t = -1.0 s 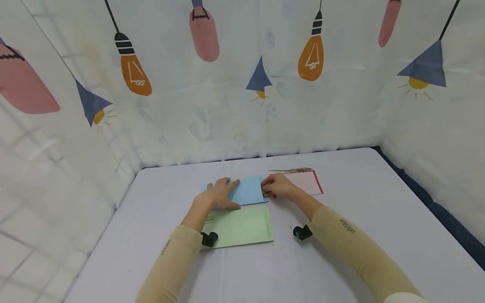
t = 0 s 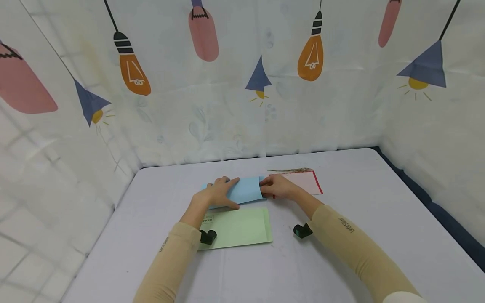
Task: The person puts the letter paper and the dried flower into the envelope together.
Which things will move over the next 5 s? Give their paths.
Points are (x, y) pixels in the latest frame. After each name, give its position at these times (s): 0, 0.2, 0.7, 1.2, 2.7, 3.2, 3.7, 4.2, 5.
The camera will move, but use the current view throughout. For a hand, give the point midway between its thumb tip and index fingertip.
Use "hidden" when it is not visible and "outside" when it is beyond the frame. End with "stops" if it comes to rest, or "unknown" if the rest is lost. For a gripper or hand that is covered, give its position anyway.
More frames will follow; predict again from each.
right hand: (252, 189) (253, 189) (260, 190) (274, 189) (307, 176) (306, 178) (307, 181) (309, 179) (310, 175)

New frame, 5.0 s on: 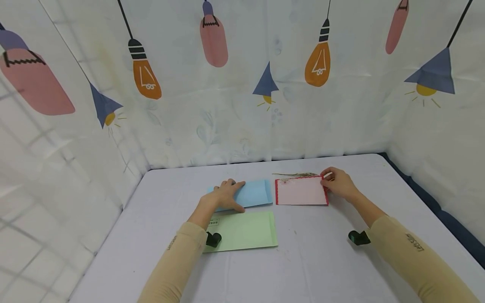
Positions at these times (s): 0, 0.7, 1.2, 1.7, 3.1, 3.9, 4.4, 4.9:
pink letter paper with red border: (301, 191) (301, 188) (298, 185) (292, 188) (285, 190) (277, 191) stops
right hand: (316, 180) (317, 177) (315, 175) (308, 177) (299, 179) (292, 182) (290, 183) (286, 185)

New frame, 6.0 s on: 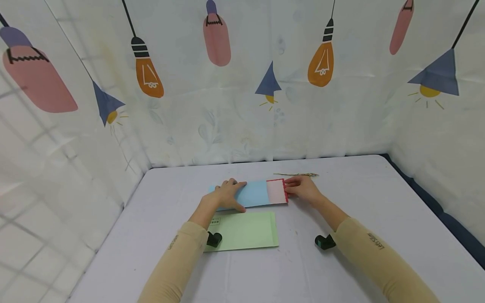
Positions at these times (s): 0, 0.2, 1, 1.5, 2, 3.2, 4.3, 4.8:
right hand: (279, 188) (276, 188) (273, 187) (268, 187) (263, 188) (288, 183) (306, 174) (306, 177)

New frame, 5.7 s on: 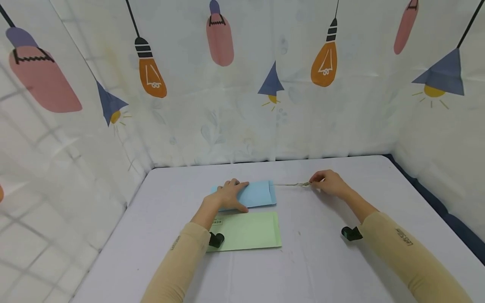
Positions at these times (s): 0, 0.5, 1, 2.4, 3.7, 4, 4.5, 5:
dried flower sprig: (296, 184) (291, 187) (283, 190) (276, 190) (271, 191) (271, 192) hidden hidden
right hand: (305, 185) (297, 186) (290, 189) (280, 191) (268, 193) stops

